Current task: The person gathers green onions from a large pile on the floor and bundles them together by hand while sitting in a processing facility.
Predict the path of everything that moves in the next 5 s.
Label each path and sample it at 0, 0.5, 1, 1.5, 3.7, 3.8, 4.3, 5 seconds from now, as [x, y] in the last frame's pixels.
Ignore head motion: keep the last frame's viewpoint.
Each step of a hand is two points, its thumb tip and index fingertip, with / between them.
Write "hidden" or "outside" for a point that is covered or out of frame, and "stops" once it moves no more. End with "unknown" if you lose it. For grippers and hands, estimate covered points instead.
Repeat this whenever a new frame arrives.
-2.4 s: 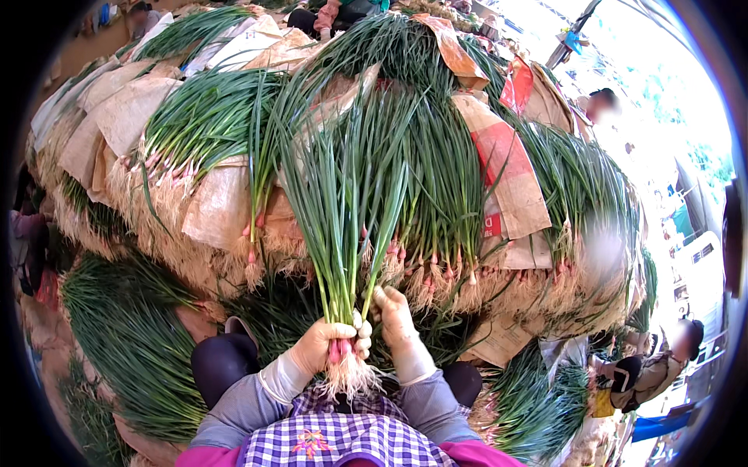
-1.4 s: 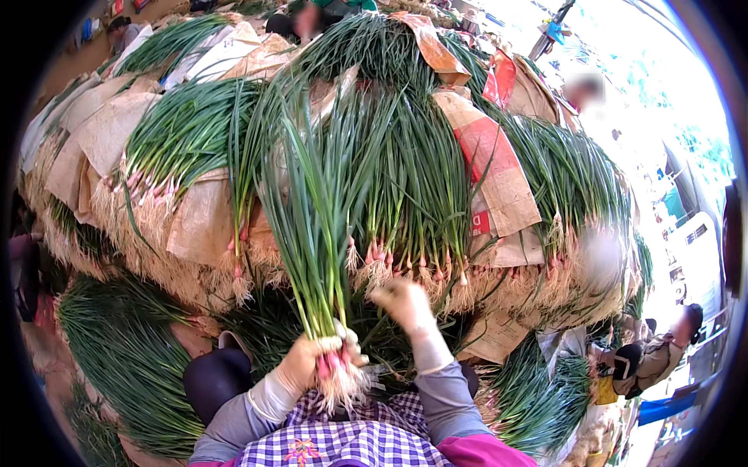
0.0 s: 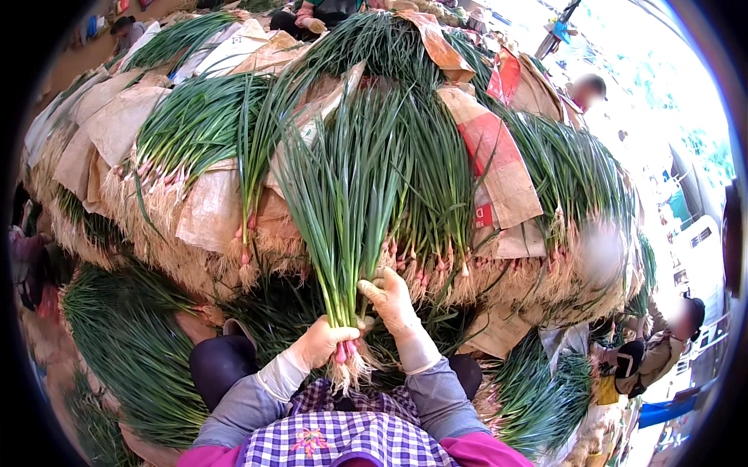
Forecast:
large bunch of green onions: [339, 245] [325, 239] [280, 238] [304, 224] [312, 241] [311, 240] [298, 237] [262, 211]
left hand: [353, 333]/[360, 326] [337, 315]/[343, 304] [314, 326]/[314, 310] [330, 306]/[335, 290] [342, 332]/[350, 322] [338, 328]/[345, 316] [332, 330]/[337, 315] [290, 324]/[317, 286]
right hand: [360, 283]/[364, 278] [357, 274]/[352, 284] [371, 255]/[377, 248] [459, 220]/[470, 206] [349, 285]/[354, 289] [351, 284]/[353, 294] [371, 269]/[370, 279] [425, 207]/[426, 204]

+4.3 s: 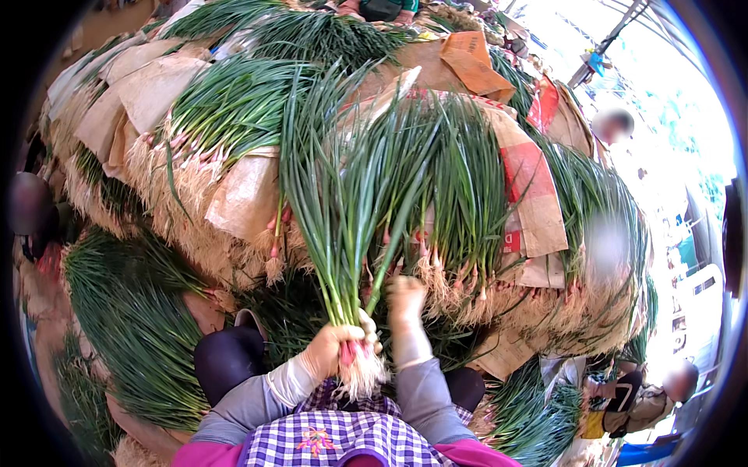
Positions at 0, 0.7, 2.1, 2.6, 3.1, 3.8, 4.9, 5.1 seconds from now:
large bunch of green onions: [339, 239] [312, 209] [328, 221] [325, 229] [325, 227] [334, 246] [333, 236] [332, 240]
left hand: [361, 336]/[367, 322] [328, 329]/[357, 293] [344, 324]/[356, 298] [346, 327]/[362, 303] [345, 329]/[362, 301] [347, 330]/[359, 314] [349, 326]/[361, 315] [341, 335]/[354, 312]
right hand: [400, 279]/[397, 288] [464, 227]/[464, 223] [478, 231]/[483, 224] [430, 251]/[440, 257] [468, 216]/[468, 223] [375, 290]/[375, 295] [368, 284]/[365, 294] [365, 305]/[371, 303]

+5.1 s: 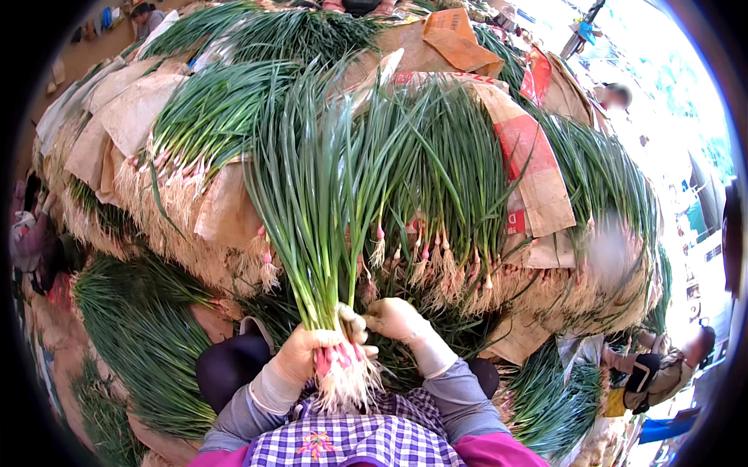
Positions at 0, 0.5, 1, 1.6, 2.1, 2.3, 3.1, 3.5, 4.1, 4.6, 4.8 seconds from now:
large bunch of green onions: [320, 239] [309, 232] [313, 232] [296, 236] [313, 227] [340, 222] [359, 260] [126, 336] [179, 369] [173, 365] [173, 365]
left hand: [338, 339]/[350, 313] [345, 334]/[356, 309] [338, 325]/[351, 296] [303, 336]/[326, 292] [327, 361]/[344, 320] [354, 338]/[368, 299] [392, 352]/[412, 333] [211, 437]/[205, 387] [225, 382]/[229, 377] [209, 395]/[202, 389] [202, 355]/[193, 335]
right hand: [368, 302]/[374, 299] [405, 202]/[428, 176] [500, 201]/[500, 196] [398, 286]/[405, 276] [378, 199]/[400, 195] [394, 206]/[412, 187] [352, 393]/[367, 367] [341, 447]/[341, 409] [360, 373]/[362, 340] [378, 374]/[381, 345] [399, 376]/[395, 354]

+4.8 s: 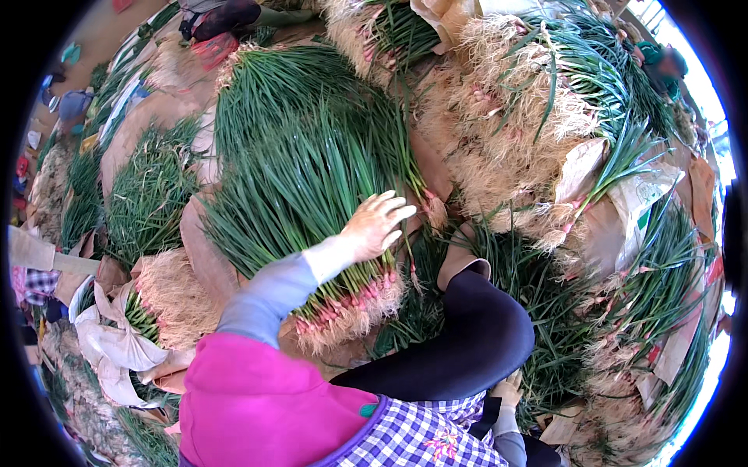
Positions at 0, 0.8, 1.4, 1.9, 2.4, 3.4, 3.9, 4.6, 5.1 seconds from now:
small bunch of green onions: [605, 181] [605, 181] [605, 181] [612, 177] [652, 239] [476, 376] [264, 363] [282, 269] hidden
single green onion: [408, 243] [407, 226] [363, 157] [280, 269] hidden hidden hidden hidden hidden
left hand: [395, 234]/[406, 209] [417, 238]/[418, 236] [343, 190]/[357, 175] [282, 271]/[285, 248] [327, 276]/[323, 261] [510, 325]/[516, 271] [320, 334]/[319, 279] [319, 288]/[318, 284] [284, 279]/[255, 266]
right hand: [497, 384]/[510, 365] [565, 322]/[564, 317] [616, 277]/[615, 270] [598, 194]/[596, 194] [635, 264]/[633, 252] [523, 405]/[465, 347] [357, 409]/[354, 371] [335, 322]/[331, 314] [416, 196]/[411, 193]

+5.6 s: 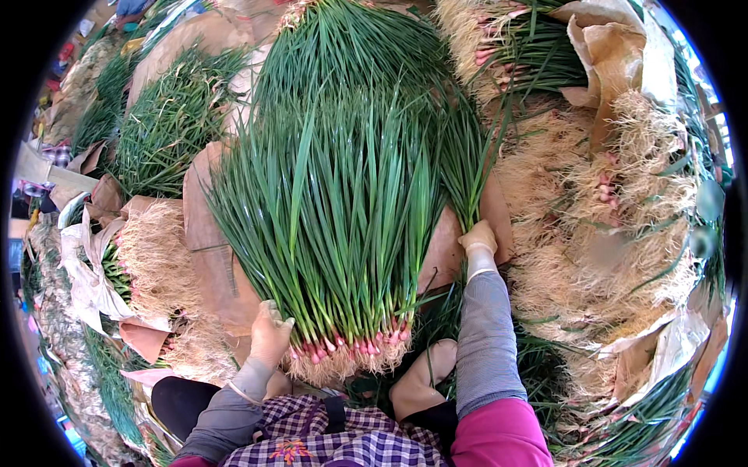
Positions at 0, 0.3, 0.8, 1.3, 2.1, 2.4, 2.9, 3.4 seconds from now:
bunch of green onions: [467, 181] [473, 176] [555, 169] [301, 250] [264, 360] [244, 273] [316, 265] [313, 259]
left hand: [289, 321]/[274, 303] [257, 307]/[231, 285] [395, 333]/[405, 288] [356, 343]/[381, 316] [333, 419]/[349, 418] [309, 393]/[320, 389] [329, 339]/[332, 340] [290, 307]/[273, 288]
right hand: [463, 238]/[482, 226] [477, 231]/[486, 225] [544, 257]/[543, 252] [372, 392]/[350, 364] outside/[343, 415] [305, 425]/[313, 365] [348, 350]/[355, 334] [335, 332]/[354, 313]

